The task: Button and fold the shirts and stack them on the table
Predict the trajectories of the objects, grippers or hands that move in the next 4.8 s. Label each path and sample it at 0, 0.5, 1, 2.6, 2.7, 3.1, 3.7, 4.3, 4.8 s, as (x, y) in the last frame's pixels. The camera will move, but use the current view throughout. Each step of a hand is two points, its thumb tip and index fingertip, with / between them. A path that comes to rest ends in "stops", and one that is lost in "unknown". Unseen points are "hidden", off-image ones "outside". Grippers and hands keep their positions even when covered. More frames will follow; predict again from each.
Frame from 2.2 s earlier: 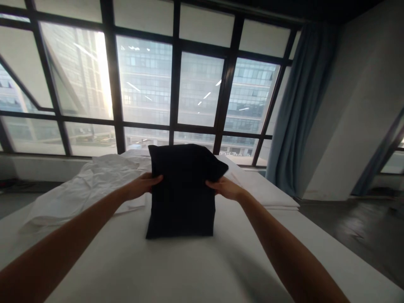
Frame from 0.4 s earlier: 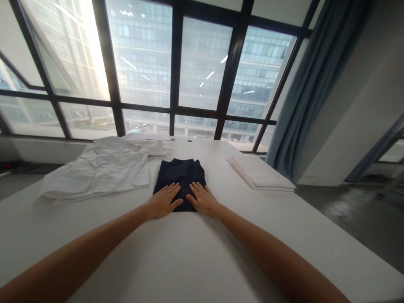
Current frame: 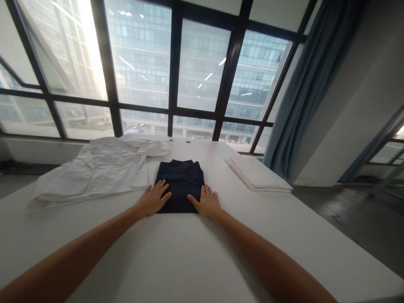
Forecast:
navy blue shirt: (180, 186) (183, 189) (188, 191) hidden (257, 168) (259, 170) (259, 171) (262, 147) (260, 171)
left hand: (171, 193)/(170, 185) (176, 203)/(176, 193) (170, 195)/(166, 184) (168, 196)/(167, 187) (168, 196)/(167, 187) (168, 196)/(167, 187) (168, 196)/(167, 187) (168, 196)/(167, 187) (166, 191)/(166, 184)
right hand: (188, 195)/(202, 185) (200, 195)/(212, 192) (208, 193)/(212, 198) unknown

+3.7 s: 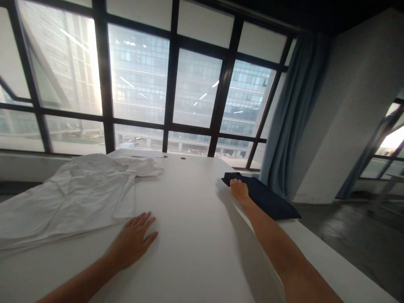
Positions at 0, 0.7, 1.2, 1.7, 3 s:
navy blue shirt: (260, 194) (260, 167) (261, 194) stops
white button-up shirt: (79, 199) (79, 199) (79, 199) (71, 198) (102, 235)
left hand: (155, 232)/(155, 218) (155, 232)/(155, 218) (153, 227)/(154, 215) (127, 211)/(128, 214) (194, 264)/(189, 259)
right hand: (233, 184)/(233, 184) (269, 158)/(269, 155) (228, 196)/(228, 188) (219, 219)/(220, 218) (219, 220)/(216, 213)

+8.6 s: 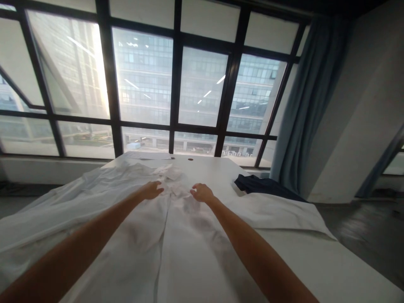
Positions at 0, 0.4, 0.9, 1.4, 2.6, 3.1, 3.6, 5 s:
white button-up shirt: (169, 236) (174, 260) (183, 272) (180, 258) (183, 253) outside outside (187, 257)
right hand: (191, 187)/(193, 186) (207, 210)/(213, 202) (212, 210)/(215, 206) (213, 256)/(210, 241) (265, 230)/(255, 229) (305, 249)/(269, 256) (197, 283)/(193, 263) (180, 211)/(182, 209)

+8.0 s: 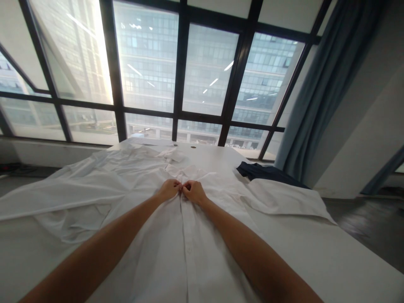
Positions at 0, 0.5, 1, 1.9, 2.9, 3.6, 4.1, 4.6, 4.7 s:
white button-up shirt: (186, 238) (185, 238) (185, 238) (184, 227) stops
left hand: (181, 185)/(181, 190) (180, 185)/(181, 189) (179, 185)/(181, 185) (178, 173)/(181, 173) (180, 172)/(179, 175) (178, 169)/(177, 171) (180, 170)/(180, 174) (183, 174)/(182, 176) (182, 175)/(182, 175)
right hand: (183, 187)/(182, 189) (183, 187)/(182, 189) (182, 188)/(182, 188) (187, 174)/(184, 172) (183, 175)/(181, 175) (191, 167)/(189, 166) (182, 172)/(180, 172) stops

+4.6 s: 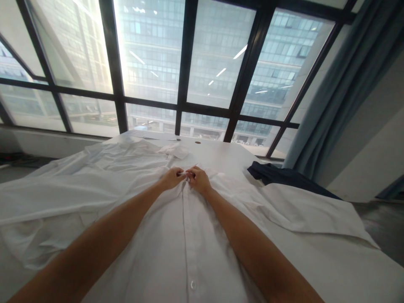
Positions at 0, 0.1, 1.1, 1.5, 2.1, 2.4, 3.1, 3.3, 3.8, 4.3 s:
white button-up shirt: (188, 239) (188, 239) (188, 240) (188, 240) (188, 240) (188, 240) (188, 239) (188, 240) (187, 239) (185, 229)
left hand: (186, 175)/(184, 177) (185, 176)/(185, 176) (186, 176)/(185, 174) (184, 177)/(185, 175) (184, 175)/(184, 175) (184, 176)/(185, 176) (184, 175)/(187, 175) (185, 176)/(186, 177) (182, 171)/(183, 166) (172, 165)/(173, 163)
right hand: (188, 174)/(184, 173) (189, 174)/(185, 173) (190, 174)/(188, 177) (189, 176)/(188, 179) (189, 176)/(187, 175) (188, 176)/(186, 175) (190, 174)/(189, 174) (189, 175)/(189, 174) (194, 173)/(194, 162) (199, 169)/(196, 164)

